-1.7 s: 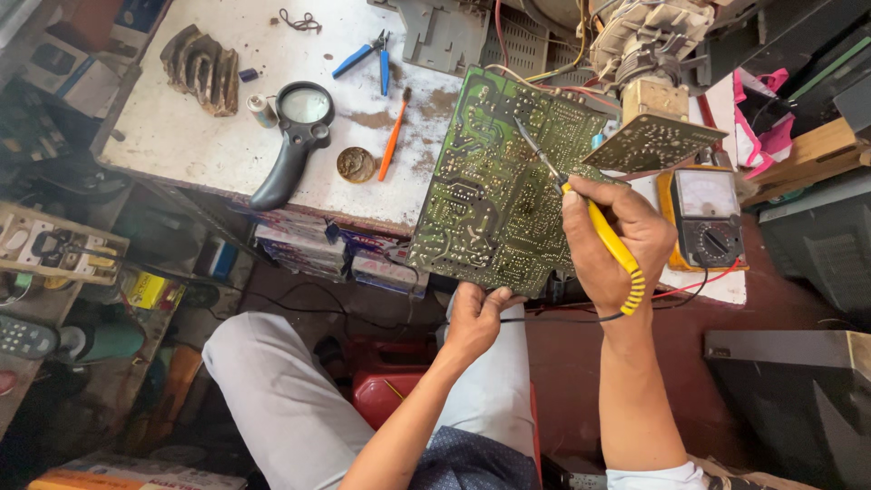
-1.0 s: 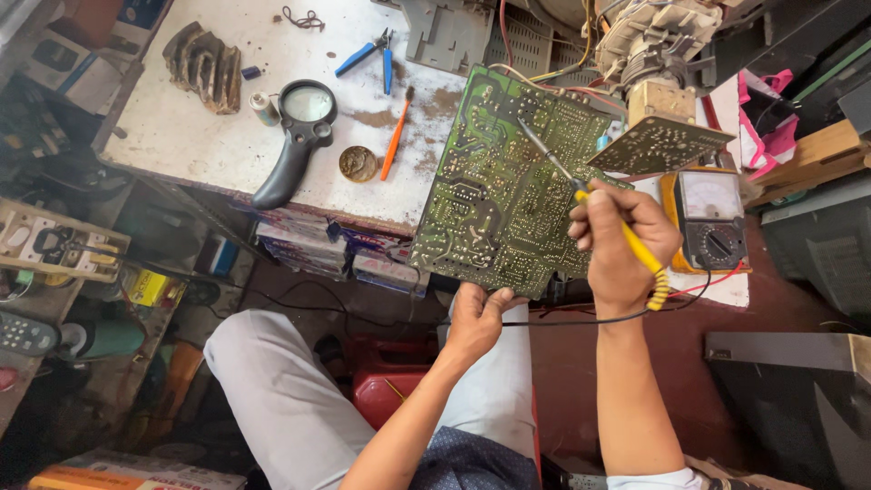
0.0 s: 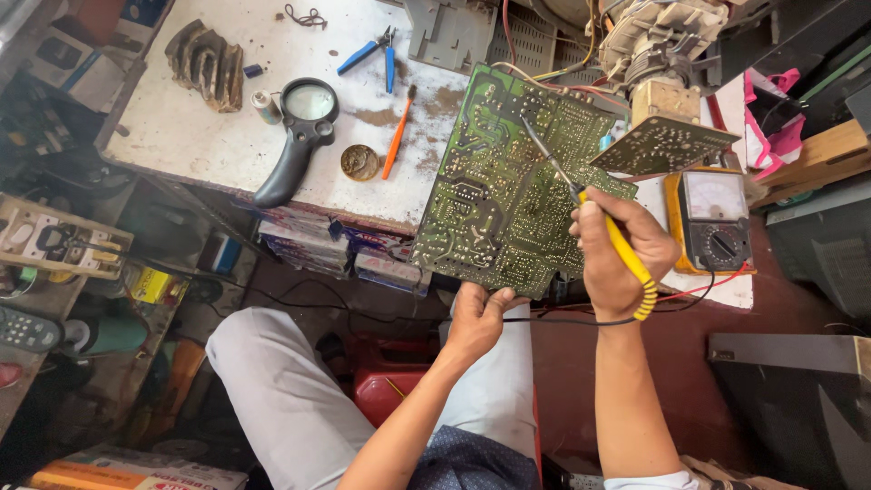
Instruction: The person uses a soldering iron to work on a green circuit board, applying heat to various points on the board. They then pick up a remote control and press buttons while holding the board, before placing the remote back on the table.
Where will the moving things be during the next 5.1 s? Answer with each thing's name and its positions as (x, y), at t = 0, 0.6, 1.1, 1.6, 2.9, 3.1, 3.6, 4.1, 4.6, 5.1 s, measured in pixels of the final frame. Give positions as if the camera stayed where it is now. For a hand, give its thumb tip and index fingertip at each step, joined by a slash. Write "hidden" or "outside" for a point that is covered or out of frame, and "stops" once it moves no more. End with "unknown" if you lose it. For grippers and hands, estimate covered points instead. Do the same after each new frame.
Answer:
yellow soldering iron: (596, 211) (599, 201) (607, 197) (604, 202) (610, 196) (606, 201) (617, 246) (614, 281) (590, 262) (588, 264)
large green circuit board: (512, 186) (512, 184) (511, 185) (511, 186) (510, 186) (508, 185) (497, 182) (489, 181) stops
left hand: (507, 289)/(509, 270) (507, 288)/(508, 269) (506, 289)/(506, 270) (506, 290)/(507, 273) (505, 290)/(505, 269) (502, 289)/(502, 270) (495, 286)/(494, 263) (486, 289)/(484, 263) stops
right hand: (592, 204)/(594, 191) (593, 190)/(592, 179) (624, 187)/(612, 186) (619, 191)/(609, 187) (625, 187)/(614, 195) (623, 192)/(608, 200) (637, 240)/(626, 254) (637, 279)/(626, 286) (610, 257)/(600, 265) (608, 259)/(598, 266)

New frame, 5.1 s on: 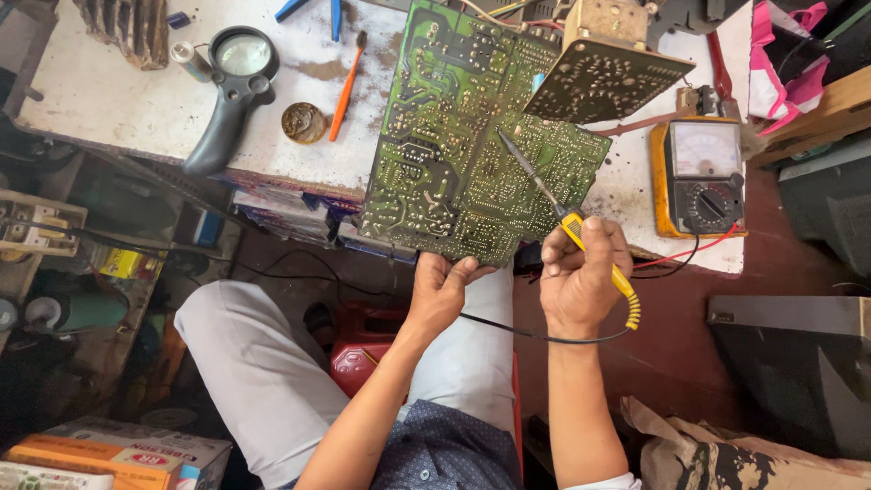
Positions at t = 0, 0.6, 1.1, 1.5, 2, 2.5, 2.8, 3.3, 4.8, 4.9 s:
yellow soldering iron: (576, 229) (571, 233) (547, 246) (571, 233) (575, 236) (570, 237) (571, 238) (573, 239) (583, 248) (580, 247)
right hand: (597, 223)/(587, 230) (591, 229)/(581, 238) (537, 229)/(545, 217) (556, 209)/(560, 199) (560, 215)/(563, 203) (557, 216)/(561, 204) (558, 216)/(563, 205) (562, 219)/(565, 209) (580, 229)/(583, 222) (578, 228)/(581, 223)

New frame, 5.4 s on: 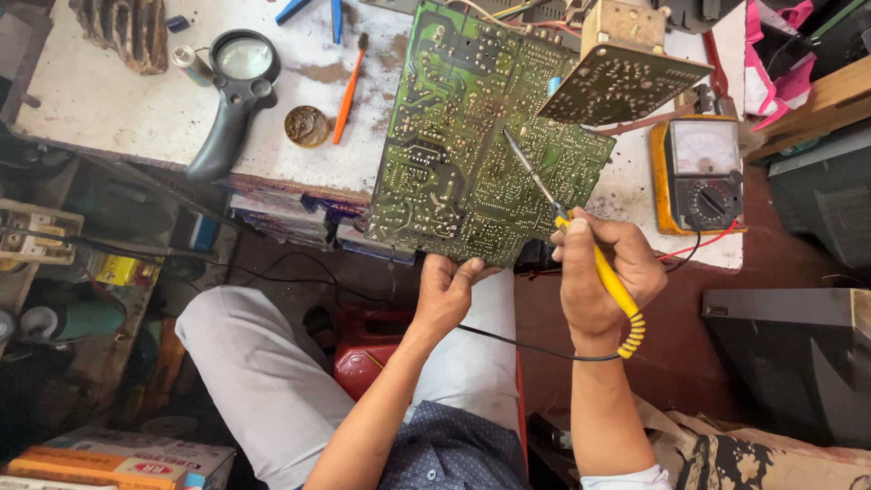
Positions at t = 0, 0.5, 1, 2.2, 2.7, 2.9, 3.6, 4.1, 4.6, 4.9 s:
yellow soldering iron: (580, 238) (579, 233) (577, 234) (582, 188) (565, 168) (561, 165) (555, 164) (546, 168) (554, 160) (542, 168)
large green circuit board: (478, 143) (477, 144) (477, 144) (481, 145) (491, 144) stops
right hand: (582, 220)/(580, 219) (595, 222)/(586, 227) (591, 224)/(585, 222) (572, 175)/(577, 160) (549, 153)/(556, 137) (543, 152)/(551, 135) (536, 148)/(545, 130) (529, 153)/(539, 135) (534, 145)/(543, 131) (522, 151)/(533, 134)

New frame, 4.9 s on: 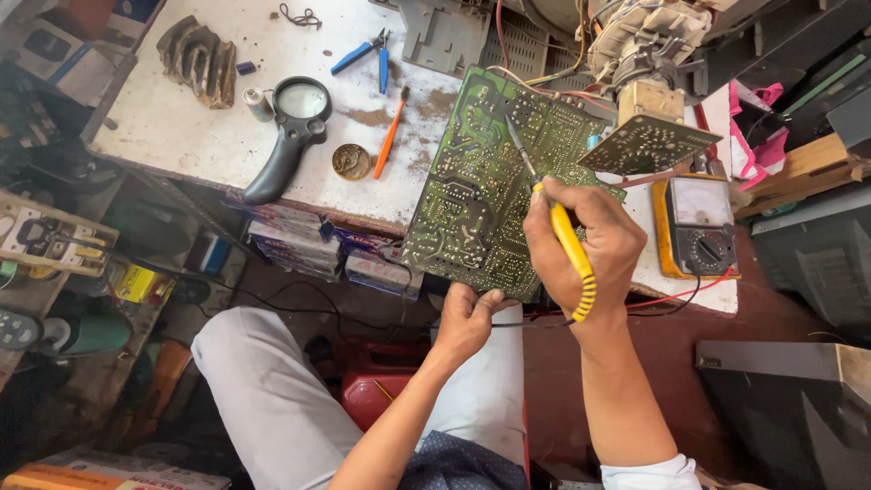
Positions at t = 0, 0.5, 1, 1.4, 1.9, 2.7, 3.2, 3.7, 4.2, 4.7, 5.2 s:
yellow soldering iron: (557, 211) (546, 220) (555, 213) (560, 208) (548, 212) (590, 256) (593, 271) (583, 269) stops
large green circuit board: (505, 189) (505, 189) (504, 188) (504, 188) (504, 187) (500, 185) (494, 183) stops
right hand: (539, 195)/(550, 181) (532, 211)/(543, 191) (540, 200)/(551, 189) (544, 193)/(555, 182) (532, 201)/(542, 185) (585, 243)/(593, 238) (608, 266)/(602, 270) (593, 263)/(589, 264) (584, 269)/(585, 262) (586, 266)/(583, 266) (567, 262)/(571, 255)

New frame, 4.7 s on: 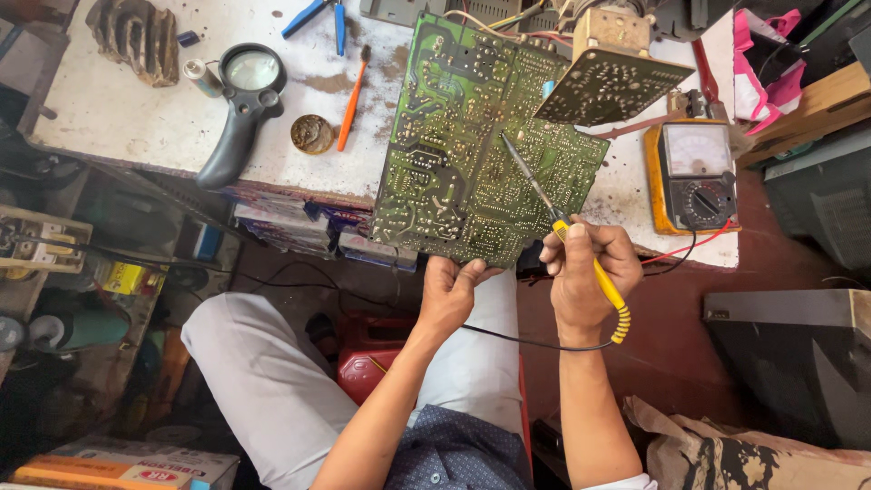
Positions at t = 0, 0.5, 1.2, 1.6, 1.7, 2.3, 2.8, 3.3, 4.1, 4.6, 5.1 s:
yellow soldering iron: (568, 234) (568, 230) (567, 235) (565, 232) (569, 234) (615, 265) (655, 299) (631, 299) outside (711, 442) (548, 269)
large green circuit board: (479, 147) (474, 144) (473, 145) (473, 145) (473, 145) (471, 147) (457, 162) (435, 162) (419, 159) (424, 153) (491, 143)
left hand: (479, 261)/(482, 239) (475, 257)/(475, 232) (474, 260)/(474, 234) (475, 260)/(477, 236) (475, 260)/(477, 236) (471, 258)/(474, 235) (457, 257)/(455, 242) (444, 259)/(436, 239) (433, 258)/(419, 232) (428, 255)/(416, 231) (475, 259)/(463, 237)
right hand: (578, 228)/(576, 228) (557, 225)/(561, 218) (569, 225)/(567, 222) (575, 223)/(571, 225) (580, 223)/(576, 228) (632, 252)/(618, 267) (675, 295)/(656, 306) (655, 303)/(640, 299) (750, 481)/(740, 480) (729, 440)/(713, 432) (541, 259)/(533, 250)

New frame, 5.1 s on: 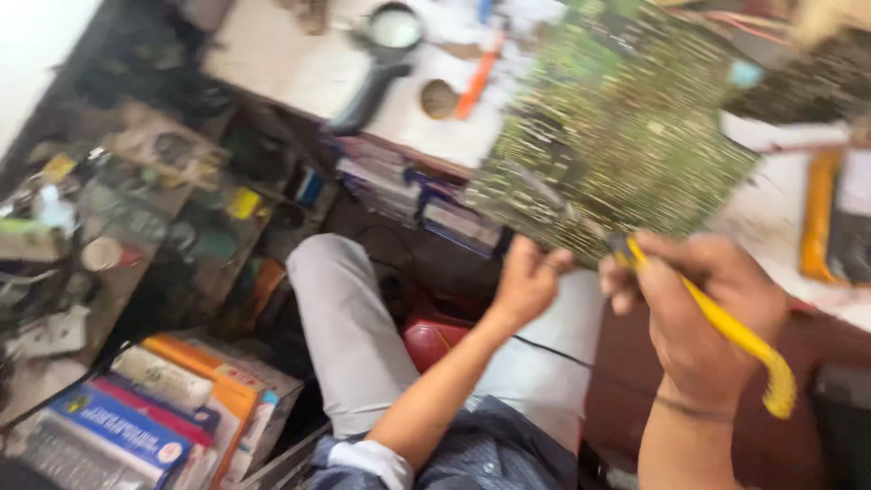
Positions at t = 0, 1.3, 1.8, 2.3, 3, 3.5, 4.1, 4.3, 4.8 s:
yellow soldering iron: (660, 279) outside (760, 383) (722, 366) (699, 343) (692, 360) (684, 359) stops
large green circuit board: (612, 136) (568, 150) stops
left hand: (564, 255)/(557, 230) (543, 254)/(538, 228) (537, 239)/(532, 215) (538, 237)/(532, 212) (541, 240)/(535, 211) stops
right hand: (655, 266)/(646, 256) outside (773, 380)/(771, 367) (725, 358)/(727, 349) (721, 346)/(705, 347) (695, 356)/(698, 347) (676, 350)/(695, 339) (671, 349)/(691, 339) (679, 349)/(694, 340)

